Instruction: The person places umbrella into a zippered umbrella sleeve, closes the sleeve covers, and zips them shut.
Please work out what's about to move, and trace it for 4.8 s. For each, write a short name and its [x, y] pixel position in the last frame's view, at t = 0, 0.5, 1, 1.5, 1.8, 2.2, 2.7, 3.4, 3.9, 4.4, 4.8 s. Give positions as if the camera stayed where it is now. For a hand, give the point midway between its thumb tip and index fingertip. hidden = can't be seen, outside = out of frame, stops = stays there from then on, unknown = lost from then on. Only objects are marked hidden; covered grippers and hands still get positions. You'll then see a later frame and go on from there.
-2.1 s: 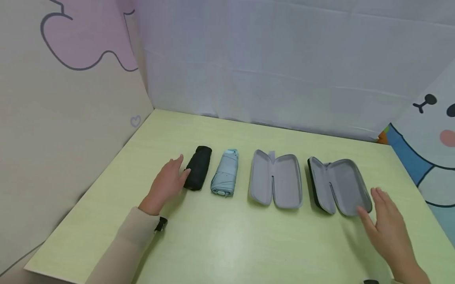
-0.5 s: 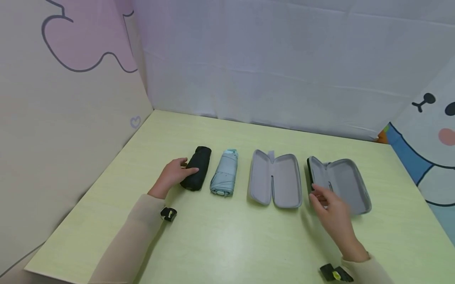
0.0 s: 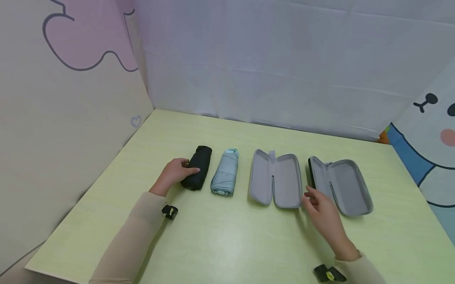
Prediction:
black folded umbrella: [197, 168] [198, 168] [198, 167] [198, 168] [198, 168] [199, 167] [197, 166] [196, 163] [197, 160] [198, 157] [200, 157]
left hand: [191, 165] [192, 167] [193, 166] [194, 169] [193, 168] [194, 167] [193, 166] [193, 163] [194, 160] [195, 156] [197, 156]

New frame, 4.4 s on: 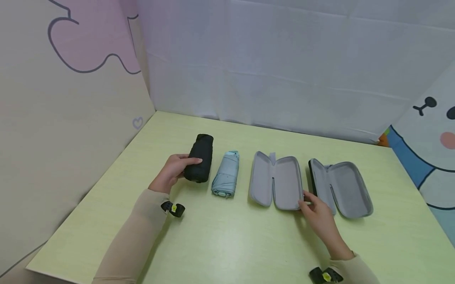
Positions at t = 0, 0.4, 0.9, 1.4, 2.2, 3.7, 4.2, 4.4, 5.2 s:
black folded umbrella: [199, 159] [201, 158] [203, 157] [206, 155] [209, 154] [217, 154] [219, 154] [221, 154] [225, 156]
left hand: [196, 158] [198, 157] [200, 156] [203, 154] [205, 154] [214, 153] [216, 154] [218, 154] [222, 155]

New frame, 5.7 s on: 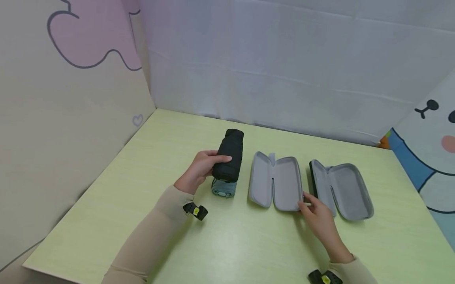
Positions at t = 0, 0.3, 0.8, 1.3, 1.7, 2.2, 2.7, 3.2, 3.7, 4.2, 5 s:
black folded umbrella: [229, 155] [231, 156] [233, 157] [237, 158] [241, 160] [244, 161] [247, 161] [252, 162] [257, 165] [262, 167] [262, 172]
left hand: [226, 155] [228, 155] [231, 156] [235, 158] [239, 160] [242, 160] [245, 161] [250, 162] [254, 164] [259, 166] [258, 171]

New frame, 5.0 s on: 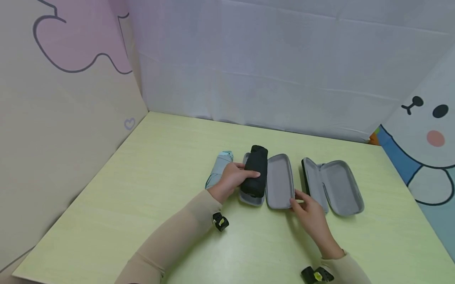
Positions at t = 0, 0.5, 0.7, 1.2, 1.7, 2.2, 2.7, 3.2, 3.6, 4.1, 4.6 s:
black folded umbrella: [255, 171] [252, 175] [252, 176] [252, 178] [251, 179] stops
left hand: [252, 171] [250, 175] [251, 179] [251, 181] [250, 181] [250, 182] [250, 181] [248, 173] [247, 168] stops
right hand: [291, 195] [290, 194] [290, 194] [290, 194] [289, 194] [290, 193] [289, 191] [289, 189] [289, 188] stops

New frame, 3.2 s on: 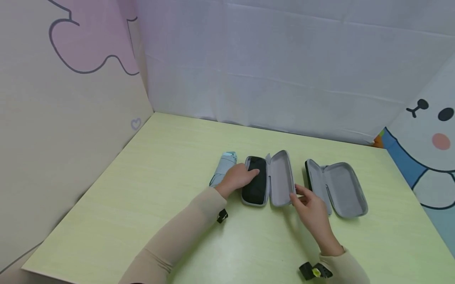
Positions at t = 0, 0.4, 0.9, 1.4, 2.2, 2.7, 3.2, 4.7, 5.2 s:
cream zippered umbrella case with gray lining: [269, 180] [269, 180] [269, 179] [269, 179] [267, 179] [267, 178] [265, 178] [261, 179] [260, 179]
right hand: [291, 189] [291, 188] [291, 187] [288, 187] [282, 186] [279, 185] [277, 185] [264, 186] [261, 187]

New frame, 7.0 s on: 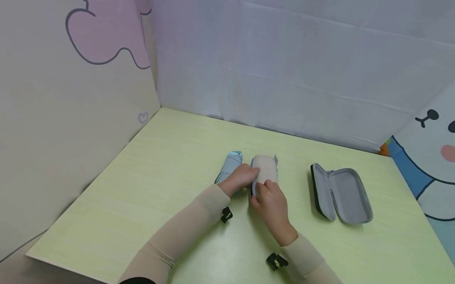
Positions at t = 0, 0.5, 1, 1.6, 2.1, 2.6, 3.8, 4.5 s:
right hand: [256, 194] [254, 195] [253, 195] [284, 175] [278, 176] [278, 177] [279, 178] [280, 180]

